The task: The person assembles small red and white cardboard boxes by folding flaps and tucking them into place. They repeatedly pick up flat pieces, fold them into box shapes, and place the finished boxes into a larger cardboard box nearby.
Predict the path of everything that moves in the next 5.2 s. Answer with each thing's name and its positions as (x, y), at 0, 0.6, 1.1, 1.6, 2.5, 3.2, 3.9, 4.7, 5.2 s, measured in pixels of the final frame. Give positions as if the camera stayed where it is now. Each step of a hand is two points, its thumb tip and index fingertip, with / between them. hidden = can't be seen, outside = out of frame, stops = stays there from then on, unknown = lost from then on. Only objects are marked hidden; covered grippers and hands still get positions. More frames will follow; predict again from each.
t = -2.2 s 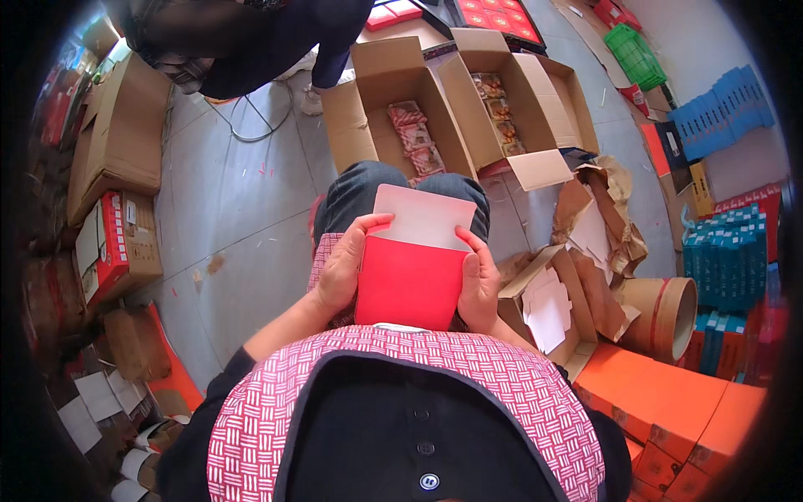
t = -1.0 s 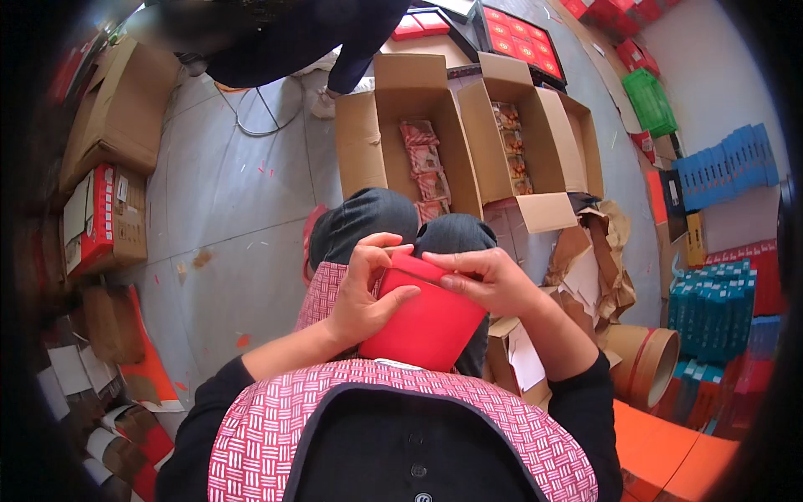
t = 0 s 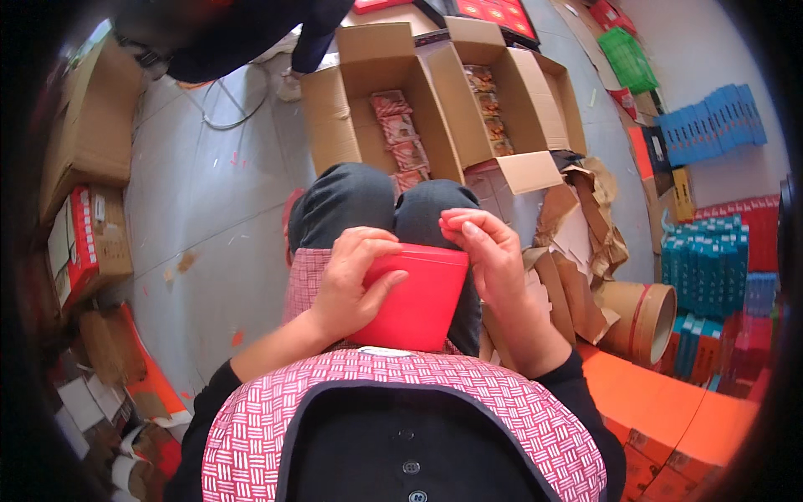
red box with gold emblem: (412, 299) (400, 307) (397, 306) (384, 222) (436, 124) (441, 90) (460, 83) stops
red and white folding box: (529, 322) (529, 322) (529, 322) (529, 322) (523, 328) (521, 322) (525, 309) (583, 265) (415, 258)
left hand: (400, 275)/(397, 253) (354, 257)/(388, 238) (337, 258)/(384, 248) (329, 246)/(381, 217) (407, 124)/(403, 129) (421, 85)/(423, 92) (420, 89)/(416, 89) (481, 255)/(495, 214) (393, 332)/(401, 327)
right hand: (460, 233)/(447, 227) (457, 281)/(449, 270) (459, 268)/(446, 260) (485, 195)/(464, 174) (495, 342)/(504, 332) (496, 353)/(502, 354) (515, 339)/(522, 341) (617, 312)/(617, 316) (483, 194)/(487, 179)

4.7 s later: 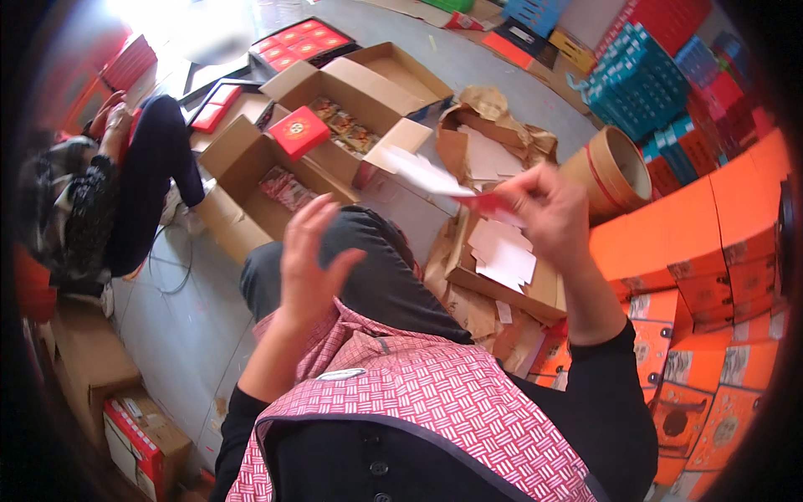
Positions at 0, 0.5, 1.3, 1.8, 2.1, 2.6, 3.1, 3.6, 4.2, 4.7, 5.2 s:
red and white folding box: (445, 183) (322, 281) (327, 303) (328, 311) (322, 311) (319, 317) (313, 316) (310, 319) (283, 288) (301, 285) (317, 292)
left hand: (348, 246)/(331, 212) (327, 343)/(328, 335) (311, 305)/(297, 281) (304, 316)/(290, 296) (296, 309)/(287, 292) (287, 299)/(295, 293) (278, 298)/(285, 293) (277, 299)/(284, 296) (249, 291)/(230, 275) (254, 274)/(253, 259) (266, 282)/(271, 276)
right hand: (496, 193)/(504, 195) (340, 201)/(342, 187) (277, 270)/(285, 277) (304, 274)/(285, 273) (304, 282)/(282, 279) (298, 281)/(281, 277) (305, 276)/(288, 280) (311, 285)/(286, 291) (322, 261)/(311, 238) (318, 233)/(308, 229) (332, 233)/(326, 228)

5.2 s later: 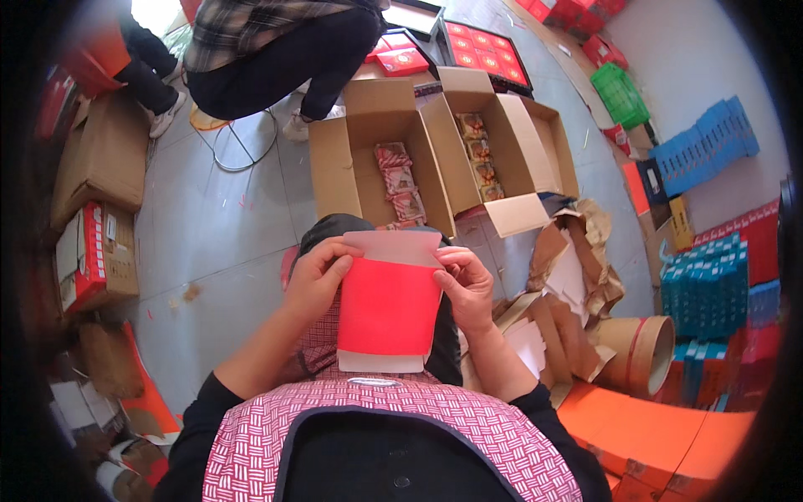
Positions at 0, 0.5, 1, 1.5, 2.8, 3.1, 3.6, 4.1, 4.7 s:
red and white folding box: (389, 305) (379, 316) (379, 315) (373, 316) (368, 317) (366, 326) (320, 298) (319, 292) (304, 290)
shallow cardboard tray: (532, 341) (532, 341) (532, 341) (532, 341) (532, 341) (532, 341) (532, 341) (532, 341) (531, 361)
flat white and red box blank: (524, 346) (524, 346) (524, 346) (524, 346) (524, 346) (524, 346) (524, 346) (546, 354) (571, 299)
left hand: (347, 259)/(355, 257) (343, 264)/(353, 260) (357, 267)/(359, 252) (347, 270)/(347, 254) (343, 282)/(340, 269) (338, 280)/(336, 271) (297, 251)/(300, 248) (294, 248)/(299, 245) (279, 246)/(285, 241)
right hand: (443, 269)/(440, 259) (443, 266)/(435, 262) (413, 271)/(399, 255) (407, 265)/(395, 250) (414, 272)/(408, 268) (402, 286)/(399, 275) (517, 391)/(513, 404) (539, 383)/(535, 378) (515, 373)/(516, 369)

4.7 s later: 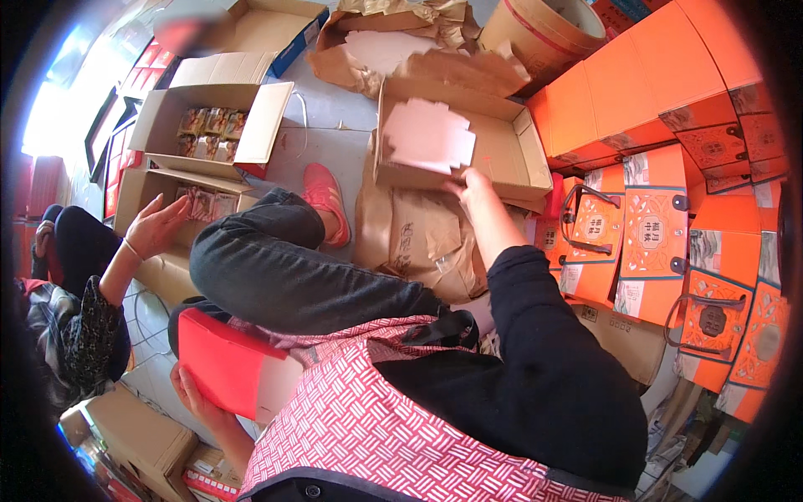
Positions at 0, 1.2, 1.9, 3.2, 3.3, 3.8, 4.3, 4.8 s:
red and white folding box: (226, 364) (206, 371) (214, 368) (199, 331) (190, 332) (166, 319) (154, 281) (186, 267)
shallow cardboard tray: (462, 141) (436, 68) stops
crumpled brown wrapping paper: (420, 238) (422, 167) (418, 133) stops
flat red printed box blank: hidden (453, 239) (515, 177) hidden hidden hidden hidden hidden
wrapped mooncake: hidden hidden hidden hidden hidden hidden (235, 126) (257, 135)
left hand: (178, 373)/(183, 362) (174, 382)/(174, 369) (175, 379)/(178, 364) (169, 353)/(171, 349) (159, 351)/(158, 346) (159, 357)/(158, 356) (150, 310)/(146, 296) (166, 280)/(154, 280)
right hand: (458, 167)/(458, 162) (458, 187)/(459, 183) (518, 154)/(515, 141) (123, 255)/(119, 238) (146, 274)/(143, 254) (182, 308)/(182, 268) (210, 128)/(221, 123) (247, 143)/(256, 125)

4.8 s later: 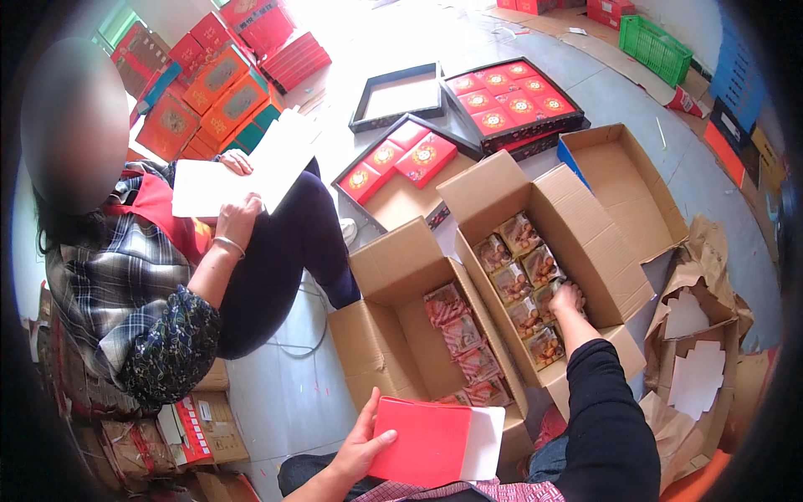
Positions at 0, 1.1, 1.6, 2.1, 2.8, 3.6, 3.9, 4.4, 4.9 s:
red and white folding box: (423, 442) outside outside outside outside outside outside outside outside
left hand: (392, 433)/(368, 390) outside/(306, 482) outside outside outside outside outside outside outside
right hand: (542, 301)/(561, 289) outside outside outside outside outside outside outside outside

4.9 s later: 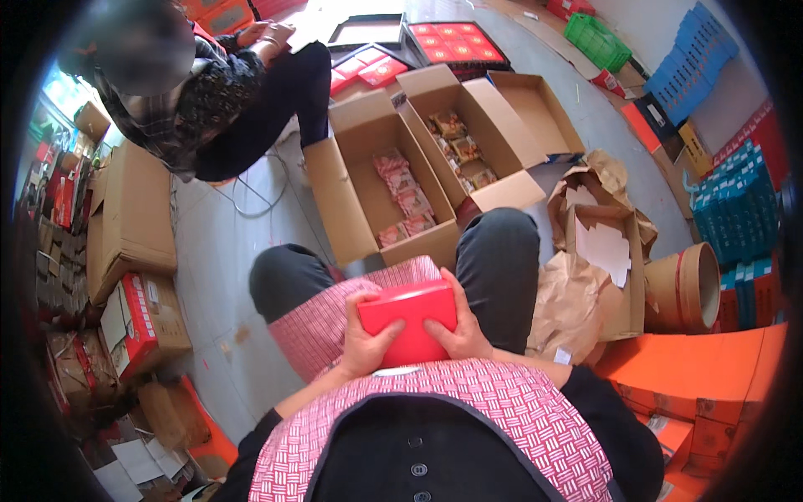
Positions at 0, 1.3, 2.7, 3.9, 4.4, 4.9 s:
red and white folding box: (409, 321) (413, 112) (401, 109) stops
crumpled brown wrapping paper: (567, 305) (567, 305) (529, 283) (513, 273) (543, 289) (560, 295)
left hand: (400, 322)/(376, 298) (349, 150)/(349, 142) (477, 305)/(486, 299) (491, 312)/(504, 306) (482, 323)/(502, 315) (489, 321)/(506, 314)
right hand: (427, 322)/(445, 271) (419, 106)/(440, 107) (516, 342)/(521, 335) (470, 265)/(467, 258) (592, 254)/(590, 259) (607, 266)/(606, 269)

